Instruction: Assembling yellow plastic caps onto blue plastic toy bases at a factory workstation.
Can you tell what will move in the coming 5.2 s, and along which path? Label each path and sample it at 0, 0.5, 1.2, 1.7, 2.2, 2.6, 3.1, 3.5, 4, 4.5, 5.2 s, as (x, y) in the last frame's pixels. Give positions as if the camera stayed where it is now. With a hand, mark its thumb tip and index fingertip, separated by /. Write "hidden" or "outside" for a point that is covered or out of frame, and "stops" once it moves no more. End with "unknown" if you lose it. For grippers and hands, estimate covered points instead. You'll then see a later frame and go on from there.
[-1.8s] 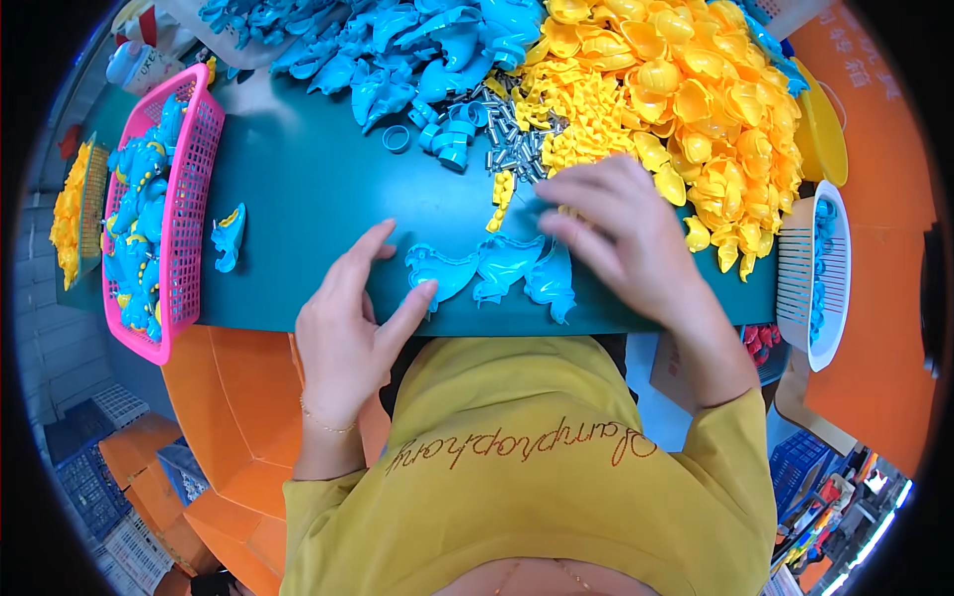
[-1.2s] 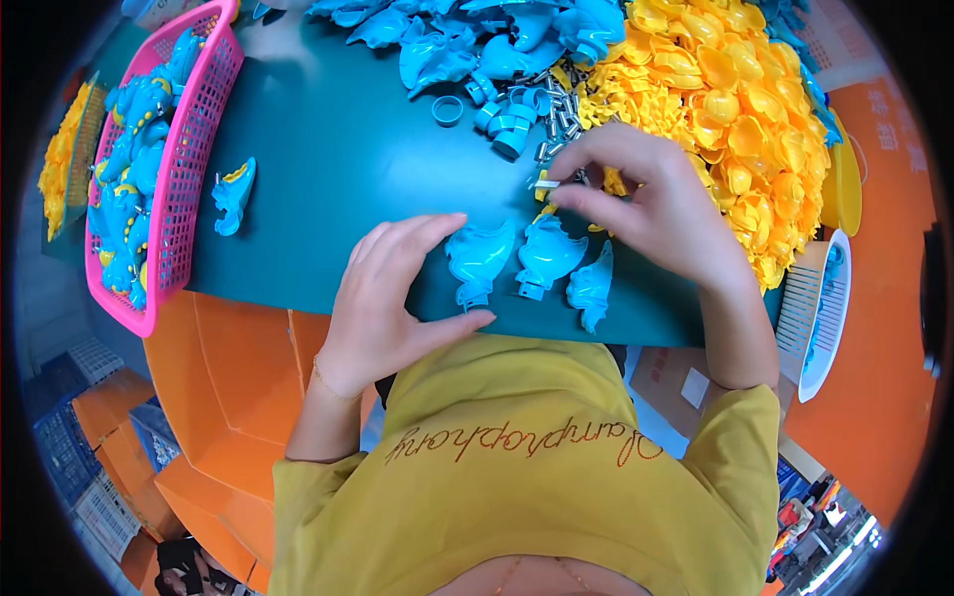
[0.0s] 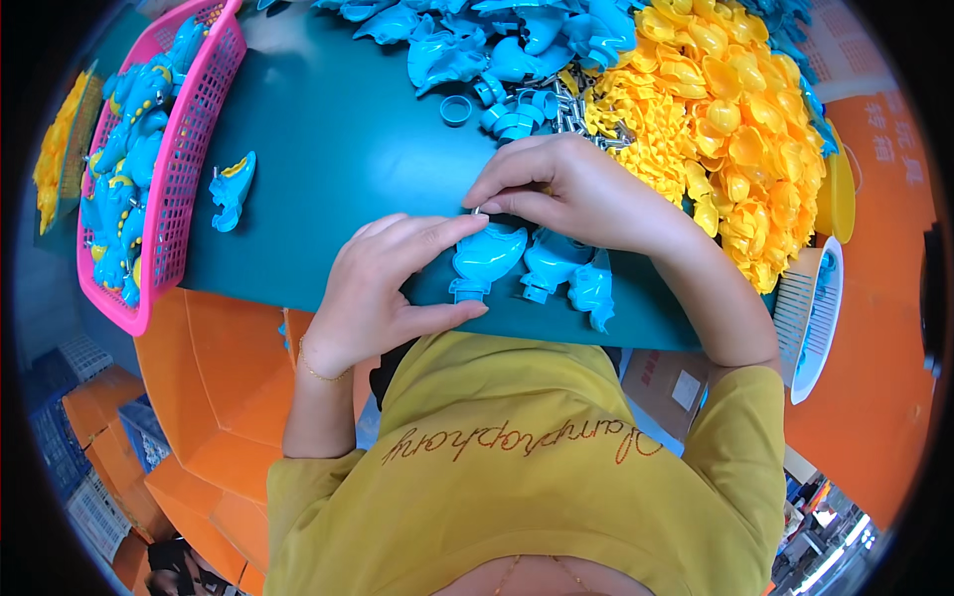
blue plastic toy shell: (486, 258) (483, 257) (480, 250) (477, 246) (475, 244) (475, 244) (336, 197) (277, 171) stops
blue plastic toy shell: (553, 262) (553, 262) (553, 262) (553, 262) (553, 262) (553, 262) (553, 262) (553, 262) (539, 250) (512, 265) (505, 258)
small metal pin: (477, 212) (471, 206) (463, 197) (458, 192) (458, 190) (459, 190) (308, 161) (263, 143) stops
yellow toothed plastic strip: hidden (546, 217) (536, 196) (484, 214) (486, 203) (480, 208) (336, 168) (315, 159) (284, 147) stops
yellow toothed plastic strip: hidden hidden hidden hidden hidden hidden (534, 192) (525, 195) (569, 212) (523, 229) (509, 224)
left hand: (476, 311)/(485, 224) (479, 307)/(476, 222) (482, 300)/(472, 211) (486, 292)/(470, 203) (488, 291)/(470, 204) (486, 292)/(470, 203) (347, 244)/(313, 173) (396, 194)/(394, 146) (526, 292)/(530, 255) (522, 312)/(510, 233) (511, 308)/(495, 217)
right hand: (494, 210)/(477, 200) (570, 214)/(559, 205) (562, 198)/(548, 184) (506, 224)/(501, 208) (506, 223)/(505, 208) (518, 237)/(493, 212) (588, 168)/(573, 145) (525, 211)/(531, 191) (581, 227)/(586, 218) (536, 243)/(531, 231) (540, 252)/(519, 229)

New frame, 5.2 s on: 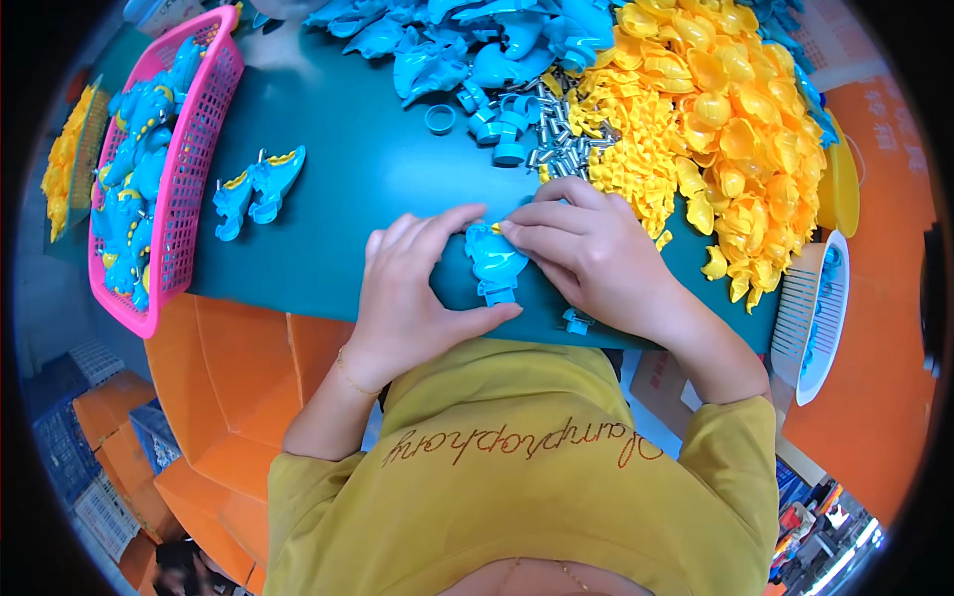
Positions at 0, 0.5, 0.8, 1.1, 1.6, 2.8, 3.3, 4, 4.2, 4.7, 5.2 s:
blue plastic toy shell: (495, 261) (504, 266) (503, 264) (513, 268) (512, 266) (504, 271) (501, 261) (339, 170) stops
blue plastic toy shell: (428, 72) (428, 72) (428, 72) (428, 72) (428, 72) (428, 72) (428, 72) (428, 72) (428, 72) (439, 73) (491, 272)
yellow toothed plastic strip: (498, 228) (516, 236) (518, 235) (531, 242) (528, 243) hidden (509, 228) (339, 148) stops
small metal pin: hidden hidden hidden hidden (506, 230) hidden (493, 217) hidden hidden hidden (313, 157)
small metal pin: hidden hidden hidden hidden hidden hidden hidden hidden hidden (581, 171) (538, 233)
left hand: (504, 311)/(485, 221) (497, 319)/(498, 227) (498, 320)/(490, 220) (504, 324)/(508, 228) (495, 321)/(501, 225) (498, 328)/(485, 216) (495, 312)/(482, 210) (332, 211)/(318, 148) (405, 138)/(417, 76) (454, 110)/(436, 85) (492, 303)/(517, 246)
right hand: (532, 255)/(509, 233) (611, 196)/(607, 177) (566, 174)/(561, 157) (565, 154)/(555, 137) (525, 232)/(510, 218) (538, 255)/(499, 235) (502, 242)/(499, 203) (601, 206)/(603, 195) (582, 200)/(584, 191) (586, 190)/(593, 178) (551, 244)/(549, 231)

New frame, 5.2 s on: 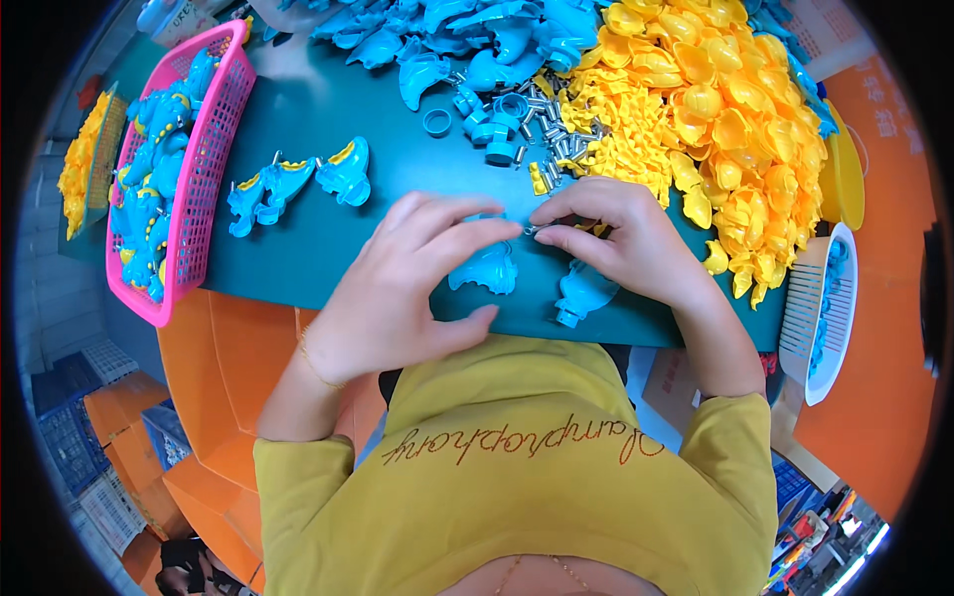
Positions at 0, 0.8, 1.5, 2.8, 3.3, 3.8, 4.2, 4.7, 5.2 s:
blue plastic toy shell: (586, 292) (586, 292) (586, 292) (586, 292) (586, 292) (586, 292) (586, 292) (586, 292) (566, 304)
blue plastic toy shell: (484, 267) (497, 256) (514, 268) (512, 265) (512, 263) (510, 258) (510, 258) (502, 263) (340, 220)
small metal pin: (531, 229) (521, 228) hidden (498, 214) (497, 211) (490, 209) (489, 207) (489, 210) (311, 187)
yellow toothed plastic strip: hidden hidden hidden (542, 227) (525, 227) (516, 224) (513, 225) (506, 230) (447, 213)
left hand: (486, 297)/(507, 240) (500, 294)/(491, 241) (521, 306)/(504, 261) (515, 315)/(506, 227) (518, 314)/(507, 225) (524, 309)/(501, 220) (524, 308)/(500, 220) (514, 305)/(496, 224) (365, 253)/(314, 195)
right hand: (543, 240)/(542, 227) (538, 239)/(535, 230) (515, 245)/(516, 231) (539, 240)/(531, 217) (537, 246)/(541, 229) (540, 239)/(533, 226) (539, 236)/(527, 226) (557, 261)/(520, 232) (559, 298)/(551, 264)

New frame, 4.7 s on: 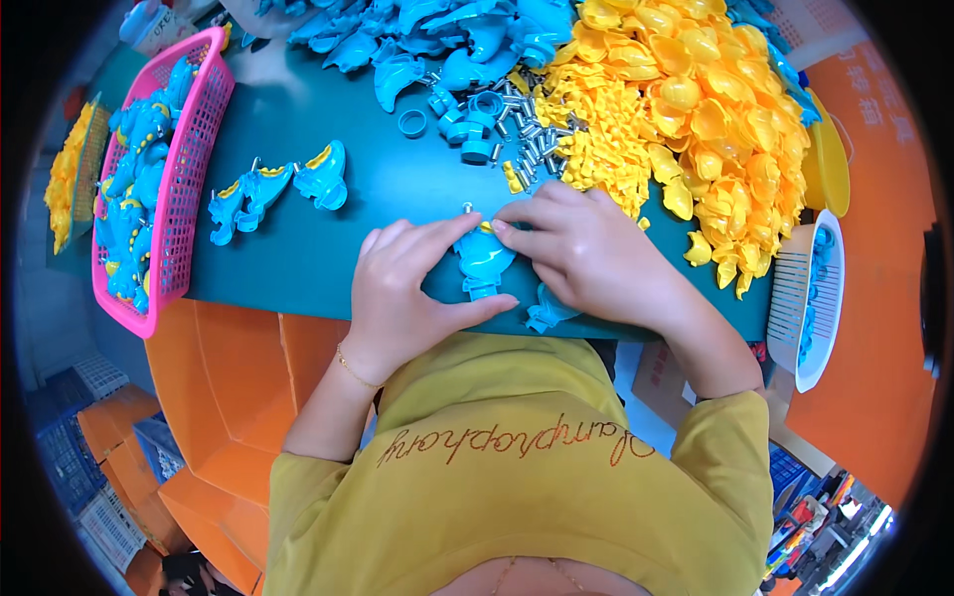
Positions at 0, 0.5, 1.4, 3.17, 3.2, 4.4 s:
blue plastic toy shell: (550, 310) (549, 298) (526, 288) (513, 280) (512, 281) (480, 274)
blue plastic toy shell: (483, 259) (321, 222) (311, 208) stops
small metal pin: (468, 207) (292, 190) stops
yellow toothed plastic strip: (486, 226) (427, 211) (310, 187) stops
small metal pin: hidden hidden (526, 177) hidden hidden (474, 229)
left hand: (496, 301)/(476, 221) (347, 255)/(294, 198) (514, 341)/(513, 281) (482, 321)/(497, 298) (483, 321)/(498, 298) (487, 331)/(467, 271)
right hand: (539, 256)/(500, 229) (541, 293)/(532, 259) (538, 185)/(538, 168) (543, 254)/(513, 243) (541, 255)/(511, 244) (540, 238)/(523, 222)

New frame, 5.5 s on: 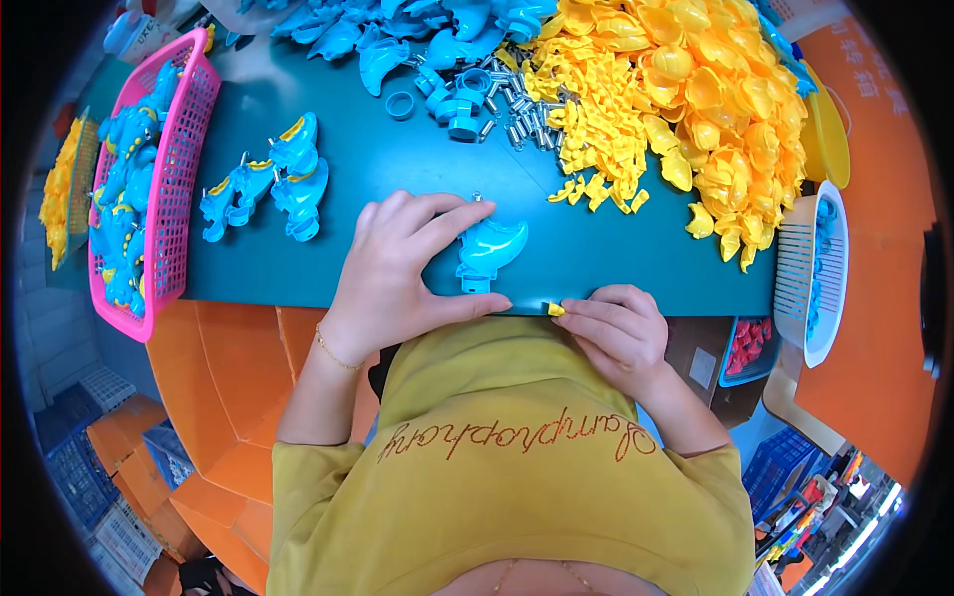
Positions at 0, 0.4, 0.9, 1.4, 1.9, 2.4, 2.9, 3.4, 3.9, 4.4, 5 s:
blue plastic toy shell: (490, 252) (490, 255) (490, 254) (492, 252) (471, 271) (260, 236) (247, 236) stops
blue plastic toy shell: hidden hidden hidden hidden hidden outside (521, 253) (518, 269) (517, 267) (517, 264) (523, 278)
small metal pin: (479, 198) (477, 200) (476, 199) (477, 198) (454, 220) (329, 212) (227, 212) stops
yellow toothed plastic strip: (555, 308) (539, 245) (501, 222) (501, 221) (483, 240) (253, 213) stops
yellow toothed plastic strip: hidden hidden hidden hidden hidden hidden hidden (585, 191) (543, 250) (529, 251) (535, 247)
left hand: (495, 305)/(487, 209) (499, 305)/(488, 216) (502, 306)/(492, 213) (508, 303)/(495, 212) (480, 319)/(461, 232) (294, 261)/(238, 218) (418, 310)/(391, 252) (514, 320)/(518, 252) (506, 311)/(522, 221) (505, 317)/(524, 210) (524, 329)/(520, 238)
right hand: (566, 326)/(562, 317) (552, 262)/(550, 245) (519, 241)/(511, 225) (524, 236)/(509, 220) (534, 233)/(505, 210) (513, 57)/outside (504, 311)/(532, 222) (587, 204)/(598, 181) (551, 266)/(551, 247) stops

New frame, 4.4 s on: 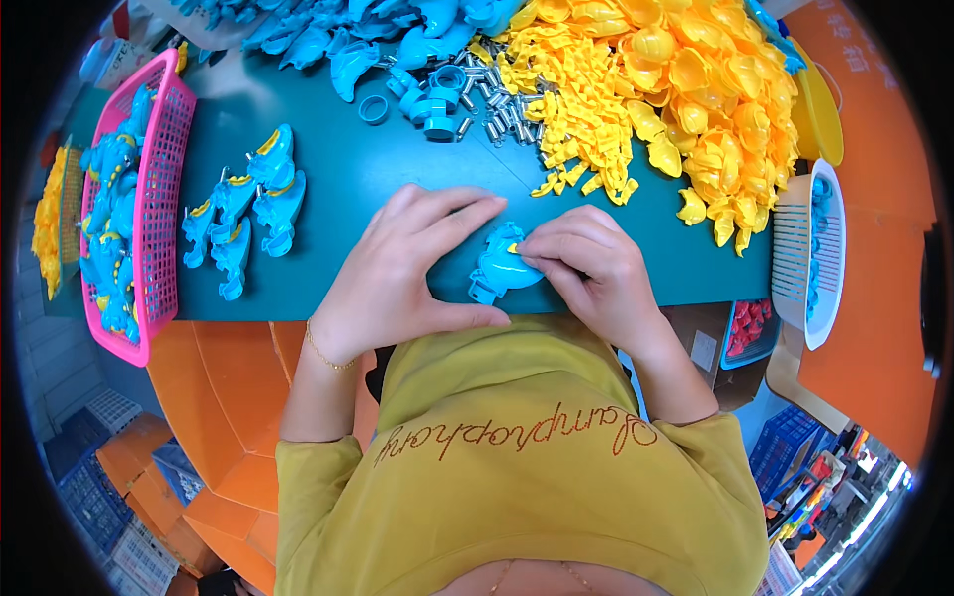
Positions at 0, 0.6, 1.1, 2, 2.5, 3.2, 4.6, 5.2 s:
blue plastic toy shell: (504, 264) (512, 276) (509, 274) (486, 257) (490, 261) (445, 249) hidden (340, 219)
blue plastic toy shell: (353, 69) (353, 69) (353, 69) (353, 69) (353, 69) (353, 69) (465, 191) (524, 270)
yellow toothed plastic strip: (516, 249) (522, 244) (518, 244) (500, 232) (508, 238) (453, 217) hidden (347, 193)
small metal pin: hidden hidden hidden (484, 201) (469, 228) (426, 203) hidden (320, 188)
small metal pin: hidden hidden hidden hidden hidden hidden (580, 212) (537, 237)
left hand: (495, 318)/(507, 208) (516, 328)/(505, 237) (520, 330)/(505, 234) (497, 317)/(468, 211) (501, 318)/(470, 206) (460, 296)/(427, 225) (433, 161)/(448, 126) (514, 305)/(521, 244)
right hand: (535, 260)/(527, 248) (536, 261)/(534, 247) (547, 263)/(538, 246) (502, 200)/(491, 188) (495, 236)/(485, 228) (452, 238)/(446, 195) (582, 223)/(580, 206) (551, 251)/(543, 240)

